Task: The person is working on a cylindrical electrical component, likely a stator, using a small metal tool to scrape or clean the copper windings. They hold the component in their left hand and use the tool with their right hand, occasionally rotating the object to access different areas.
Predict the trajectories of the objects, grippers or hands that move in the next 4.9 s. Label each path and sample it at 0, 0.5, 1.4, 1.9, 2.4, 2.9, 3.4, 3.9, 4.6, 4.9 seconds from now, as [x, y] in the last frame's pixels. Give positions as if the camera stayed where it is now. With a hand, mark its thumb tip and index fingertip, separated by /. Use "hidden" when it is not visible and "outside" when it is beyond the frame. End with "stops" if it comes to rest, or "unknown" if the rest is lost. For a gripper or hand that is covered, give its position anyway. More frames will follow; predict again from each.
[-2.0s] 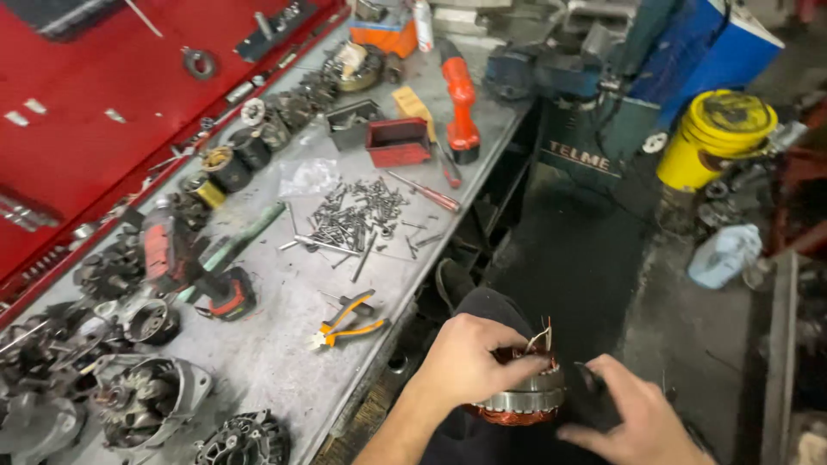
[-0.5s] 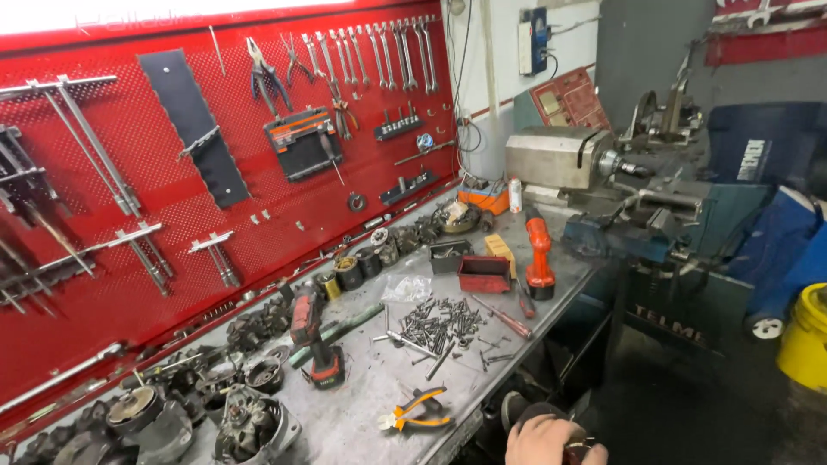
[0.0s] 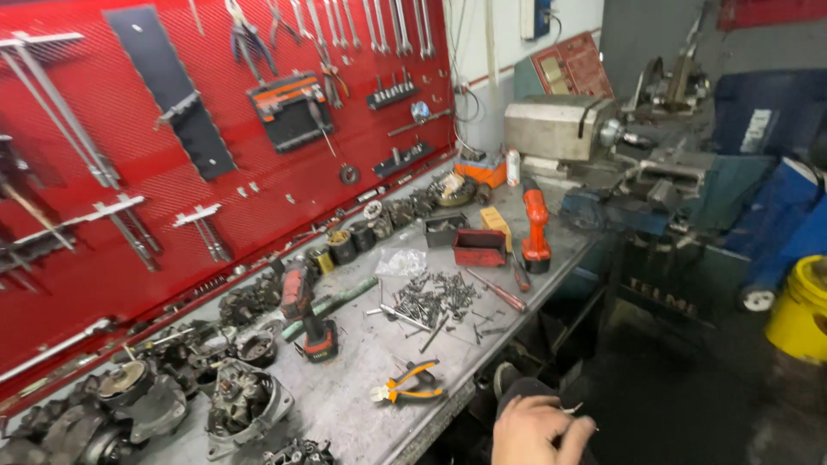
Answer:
copper-wound stator ring: [558, 450] [551, 460] outside outside outside outside outside outside outside outside
small flat metal scraper blade: hidden hidden [571, 431] hidden hidden hidden outside [641, 454] [625, 451] [573, 431]
left hand: [589, 427]/[573, 430] [565, 428]/[553, 399] [535, 434]/[535, 423] [565, 452]/[559, 437] [578, 462]/[571, 446] [556, 450]/[549, 446] [537, 420]/[538, 420] [540, 428]/[533, 406] [535, 425]/[537, 404] [540, 433]/[541, 425]

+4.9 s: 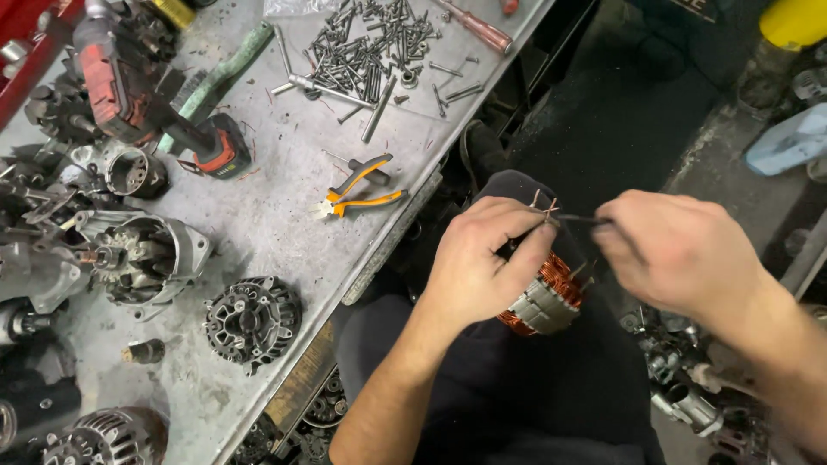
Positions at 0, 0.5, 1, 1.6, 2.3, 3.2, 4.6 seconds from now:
copper-wound stator ring: [538, 292] [529, 294] [545, 295] [546, 297] [539, 297] [562, 313] [523, 290]
small flat metal scraper blade: [588, 221] [568, 235] [567, 244] [575, 202] [569, 223] [576, 261] [564, 208]
left hand: [547, 237]/[549, 223] [537, 246]/[543, 234] [542, 247]/[546, 237] [542, 251]/[548, 242] [533, 258]/[540, 247] [564, 265]/[558, 255] [518, 242]/[520, 227]
right hand: [607, 214]/[614, 205] [575, 220]/[623, 218] [576, 225]/[623, 228] [568, 226]/[613, 226] [562, 239]/[604, 231] [579, 245]/[628, 241] [586, 224]/[577, 200]

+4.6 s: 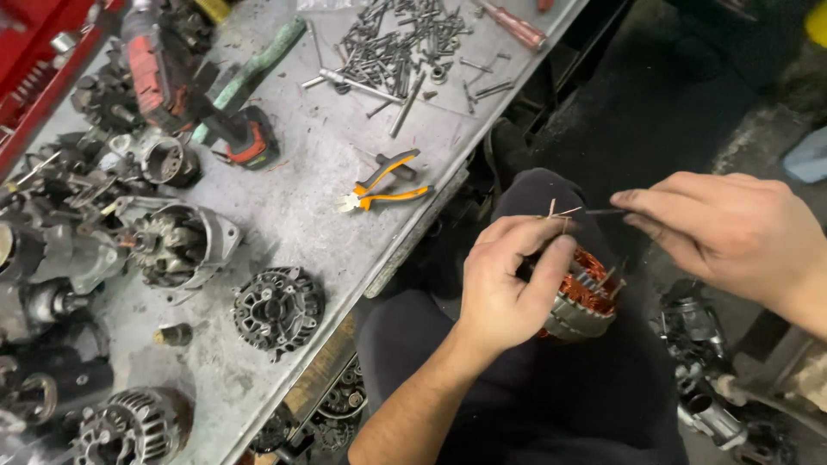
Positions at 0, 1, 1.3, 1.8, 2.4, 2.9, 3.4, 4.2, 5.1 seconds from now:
copper-wound stator ring: [571, 294] [621, 308] [624, 314] [614, 316] [618, 316] [612, 314] [601, 307] [623, 319] [610, 317]
small flat metal scraper blade: [612, 212] hidden hidden [656, 273] [718, 239] [671, 195] [687, 198] [650, 257] hidden
left hand: [567, 245]/[569, 229] [666, 280]/[654, 273] [654, 291]/[645, 287] [663, 285]/[647, 281] [666, 292]/[654, 288] [621, 295]/[618, 285] [595, 270]/[604, 253] [624, 275]/[624, 263] [632, 300]/[632, 289]
right hand: [636, 229]/[626, 204] [721, 224]/[765, 241] [688, 251]/[737, 266] [664, 260]/[722, 269] [688, 248]/[750, 264] [669, 211]/[719, 225] [688, 221]/[703, 215] [633, 260]/[690, 258] [661, 268]/[721, 283]

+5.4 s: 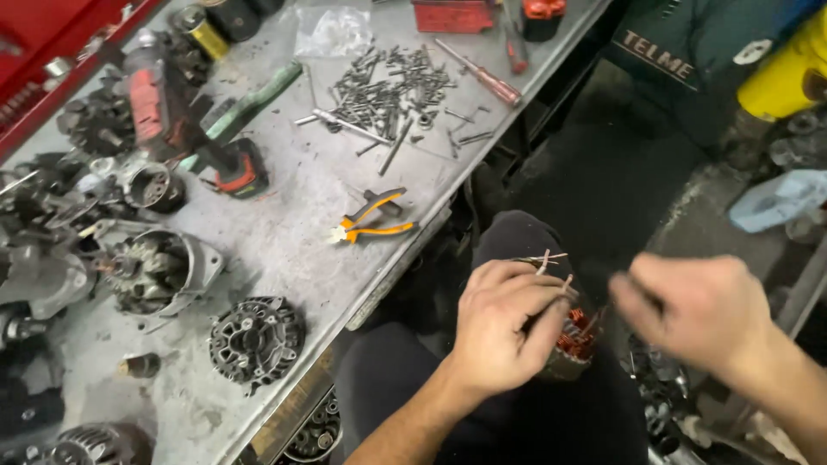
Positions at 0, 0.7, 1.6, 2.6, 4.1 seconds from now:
copper-wound stator ring: [558, 336] [563, 336] [556, 320] [557, 304] [558, 303]
small flat metal scraper blade: hidden hidden [626, 240] [606, 255] [606, 263]
left hand: [564, 313]/[567, 300] [573, 313]/[571, 301] [563, 300]/[558, 293] [520, 284]/[535, 265] [534, 283]/[521, 258]
right hand: [598, 285]/[649, 294] [604, 280]/[654, 286] [615, 248]/[664, 261] [612, 267]/[595, 272] [584, 261]/[592, 246]

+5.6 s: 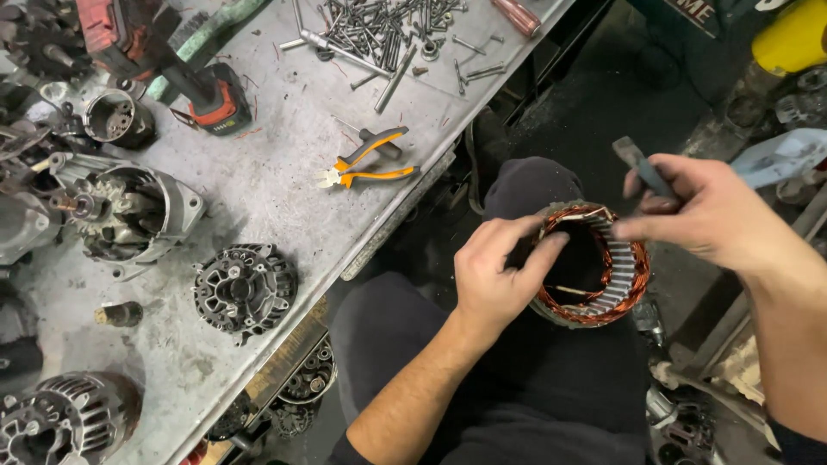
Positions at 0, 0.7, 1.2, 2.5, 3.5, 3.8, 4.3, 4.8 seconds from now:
copper-wound stator ring: [584, 265] [588, 269] [589, 263] [532, 442] outside outside outside outside
small flat metal scraper blade: [646, 173] [614, 196] [593, 234] [641, 291] [526, 380] [527, 384] [527, 391] [527, 398]
left hand: [555, 236]/[543, 217] [556, 239]/[547, 225] [557, 238]/[559, 218] [544, 376]/[560, 364] [504, 398]/[520, 386] [504, 395]/[522, 387] [501, 391]/[520, 388] [504, 416]/[519, 403]
right hand: [618, 231]/[626, 203] [605, 261]/[608, 222] [617, 224]/[642, 221] [648, 304]/[627, 313] [537, 377]/[567, 372] [538, 360]/[571, 356] [535, 363]/[570, 362] [529, 386]/[560, 381]

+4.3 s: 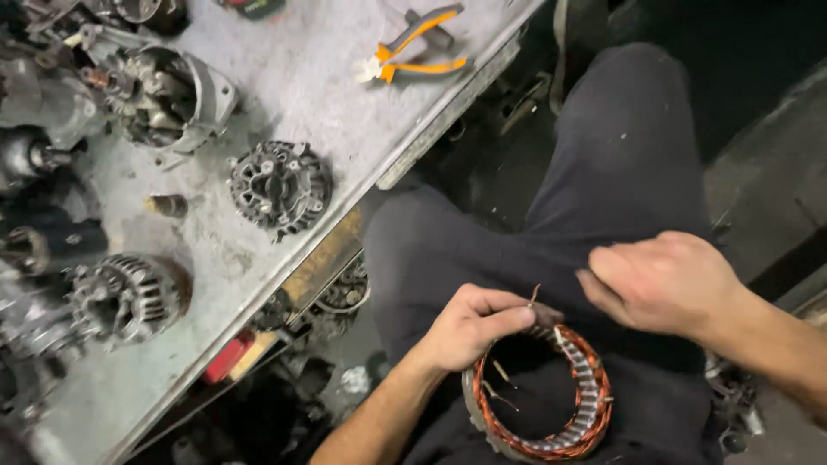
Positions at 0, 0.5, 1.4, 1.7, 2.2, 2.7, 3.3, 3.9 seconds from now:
copper-wound stator ring: [538, 390] [538, 400] [544, 411] [543, 395] [546, 416] [546, 415] [537, 381] [547, 402]
small flat metal scraper blade: [559, 313] [558, 320] [561, 330] [555, 309] [569, 282] [572, 272] [591, 268] [581, 309]
left hand: [531, 310]/[553, 311] [530, 331]/[549, 322] [534, 336]/[547, 323] [529, 329]/[543, 318] [537, 364]/[545, 349] [523, 354]/[532, 336] [507, 313]/[523, 292] [543, 331]/[555, 322]
right hand: [574, 287]/[614, 288] [563, 308]/[599, 307] [567, 312]/[608, 312] [565, 308]/[606, 304] [573, 306]/[621, 307] [562, 311]/[614, 312] [585, 281]/[609, 274] [592, 310]/[615, 303]

